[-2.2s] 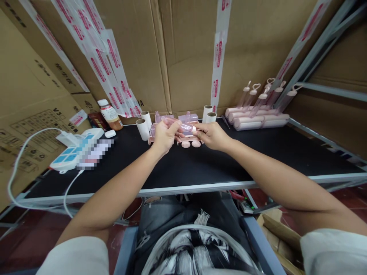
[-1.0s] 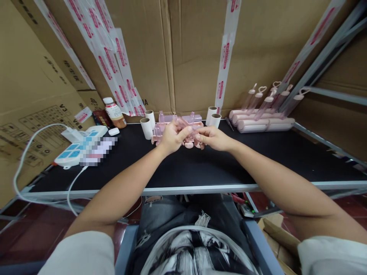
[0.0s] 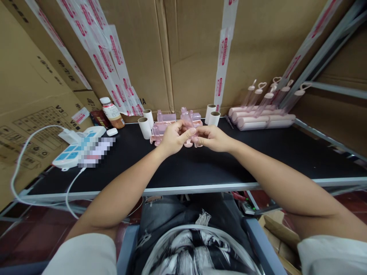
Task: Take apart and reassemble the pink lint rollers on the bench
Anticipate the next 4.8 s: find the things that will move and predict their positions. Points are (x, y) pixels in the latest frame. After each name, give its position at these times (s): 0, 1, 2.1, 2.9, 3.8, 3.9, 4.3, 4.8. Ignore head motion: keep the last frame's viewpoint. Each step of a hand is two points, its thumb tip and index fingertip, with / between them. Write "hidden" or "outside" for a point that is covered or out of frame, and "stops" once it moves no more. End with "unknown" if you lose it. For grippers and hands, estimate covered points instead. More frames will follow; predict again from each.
translucent pink handle with heart loop: (189, 125) (192, 119) (188, 121) (182, 116) (179, 156) stops
white lint paper roll: (214, 119) (214, 119) (214, 119) (214, 119) (214, 122) (213, 122) (195, 120) (176, 127)
tea bottle with white cap: (112, 114) (115, 114) (90, 112) stops
left hand: (199, 130)/(191, 131) (118, 104)/(106, 101) (86, 79)/(69, 78) (190, 123)/(183, 124) (188, 143)/(183, 145) (188, 139)/(184, 142) (192, 128)/(185, 119) (177, 112)/(167, 104)
right hand: (192, 142)/(191, 142) (194, 136)/(195, 138) (192, 138)/(194, 138) (200, 121)/(196, 124) (215, 117)/(215, 115) (214, 118)/(215, 117) (206, 117)/(210, 118) (200, 148)/(197, 147)

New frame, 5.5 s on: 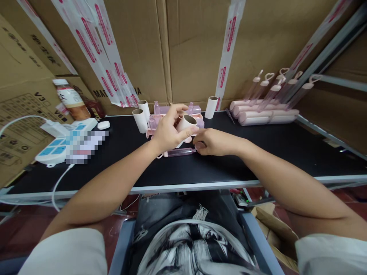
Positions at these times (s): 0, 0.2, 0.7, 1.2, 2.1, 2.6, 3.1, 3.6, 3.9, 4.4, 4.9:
white lint paper roll: (185, 127) (186, 126) (188, 131) (187, 130) (186, 126) (181, 133) (181, 126) (181, 127) (181, 126) (181, 117) (186, 112)
round pink end cap: (200, 144) (201, 134) (195, 126) (193, 125) (190, 121) (181, 118) hidden hidden hidden hidden hidden
round pink end cap: (188, 140) (188, 140) (188, 140) (188, 140) (188, 140) (188, 140) hidden hidden hidden (195, 137) (205, 112)
left hand: (198, 131)/(187, 110) (197, 133)/(188, 111) (202, 138)/(192, 118) (198, 136)/(191, 117) (197, 132)/(189, 105) (194, 123)/(181, 113) (171, 100)/(173, 109) (170, 101)/(173, 109) (169, 100)/(173, 109) (163, 92)/(174, 100) (169, 101)/(174, 105)
right hand: (201, 149)/(202, 151) (198, 141)/(200, 135) (194, 135)/(201, 130) (193, 133)/(199, 130) (194, 135)/(196, 121) (196, 130)/(196, 117) (199, 130)/(194, 131) (193, 146)/(192, 148) (194, 149)/(196, 150) (196, 142)/(197, 140) (201, 119)/(206, 122)

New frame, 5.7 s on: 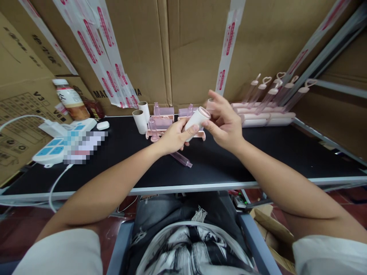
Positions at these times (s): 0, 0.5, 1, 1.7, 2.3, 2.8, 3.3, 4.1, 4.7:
white lint paper roll: (196, 121) (192, 121) (182, 125) (178, 119) (179, 115) (189, 125) (195, 132) (197, 135) (202, 139)
pink roller frame: (199, 135) (199, 135) (192, 134) (194, 134) (197, 134) (200, 137) (204, 140) (208, 142) (210, 139)
round pink end cap: (205, 112) (198, 112) (186, 114) (178, 103) hidden hidden hidden hidden hidden
left hand: (201, 125)/(197, 125) (198, 121)/(193, 126) (183, 108)/(184, 122) (172, 97)/(183, 112) (177, 100)/(174, 99) (192, 114)/(188, 108) (201, 127)/(196, 116) (204, 131)/(197, 121) (208, 140)/(204, 113)
right hand: (200, 124)/(202, 103) (198, 128)/(193, 112) (196, 135)/(193, 131) (202, 140)/(202, 138) (204, 115)/(208, 123) (201, 114)/(206, 126) (202, 113)/(207, 127) (209, 108)/(204, 126) (219, 107)/(203, 119)

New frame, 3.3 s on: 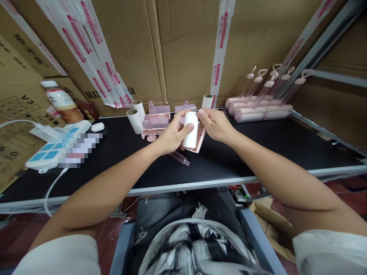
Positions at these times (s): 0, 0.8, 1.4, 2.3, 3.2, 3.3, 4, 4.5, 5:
translucent pink handle with heart loop: (178, 157) (178, 157) (178, 157) (178, 157) (179, 161) (181, 151) (190, 127) stops
white lint paper roll: (190, 130) (192, 133) (198, 136) (164, 109) (161, 114) (160, 115) (168, 121) (171, 124) (172, 123)
pink roller frame: (201, 137) (204, 140) (206, 136) (175, 104) (172, 114) (171, 115) (177, 123) (180, 127) (181, 126)
left hand: (196, 124)/(192, 113) (200, 128)/(193, 119) (204, 138)/(199, 109) (172, 100)/(167, 85) (170, 109)/(176, 102) (170, 112)/(175, 102) (178, 122)/(175, 106) (184, 128)/(178, 109) (186, 128)/(177, 107)
right hand: (197, 110)/(203, 124) (203, 104)/(199, 123) (213, 102)/(199, 116) (187, 123)/(191, 133) (183, 164)/(176, 161) (185, 153)/(177, 152) (190, 130)/(189, 131) (188, 134)/(180, 132) (188, 133)/(180, 132)

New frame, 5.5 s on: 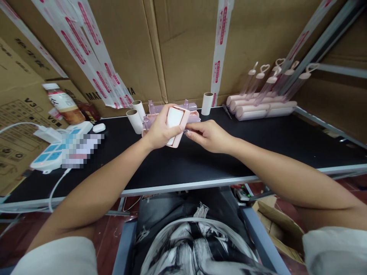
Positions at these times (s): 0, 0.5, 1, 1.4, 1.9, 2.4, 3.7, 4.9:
translucent pink handle with heart loop: (189, 131) (189, 131) (203, 114) (215, 100) (214, 102) (202, 115) (199, 116) (197, 119)
white lint paper roll: (174, 125) (175, 125) (187, 104) (206, 78) (204, 81) (188, 101) (185, 108) (184, 108)
pink roller frame: (182, 127) (183, 128) (197, 107) (213, 90) (212, 92) (198, 108) (191, 113) (191, 115)
translucent pink roller cover: (188, 123) (188, 123) (188, 123) (190, 124) (194, 121) (168, 85) (173, 99) (181, 105)
left hand: (186, 130)/(178, 108) (188, 131)/(180, 112) (165, 102)/(174, 100) (187, 138)/(187, 118) (188, 129)/(189, 114) (161, 102)/(156, 86) (173, 105)/(168, 97) (109, 143)/(101, 134)
right hand: (186, 134)/(184, 137) (187, 135)/(188, 139) (197, 117)/(199, 119) (209, 100)/(208, 104) (208, 103)/(209, 108) (196, 115)/(198, 119) (189, 117)/(196, 126) (190, 119)/(194, 125)

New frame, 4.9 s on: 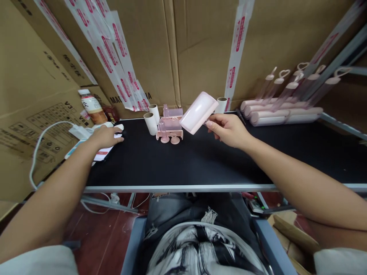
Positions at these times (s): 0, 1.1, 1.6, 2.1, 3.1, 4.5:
translucent pink handle with heart loop: (211, 123) (213, 122) (213, 125) (214, 129) (97, 67) (122, 99)
white lint paper roll: (198, 112) (200, 111) (202, 111) (201, 106) (122, 104) (132, 118)
pink roller frame: (205, 119) (207, 118) (208, 120) (206, 115) (122, 93) (132, 114)
translucent pink roller cover: (197, 110) (199, 109) (199, 109) (198, 104) (123, 106) (132, 119)
white earbud case: (119, 128) hidden hidden (65, 170) stops
right hand: (204, 123)/(207, 128) (206, 122)/(208, 128) (208, 125)/(209, 128) (203, 123)/(207, 125) (211, 124)/(205, 125) (201, 134)/(198, 134)

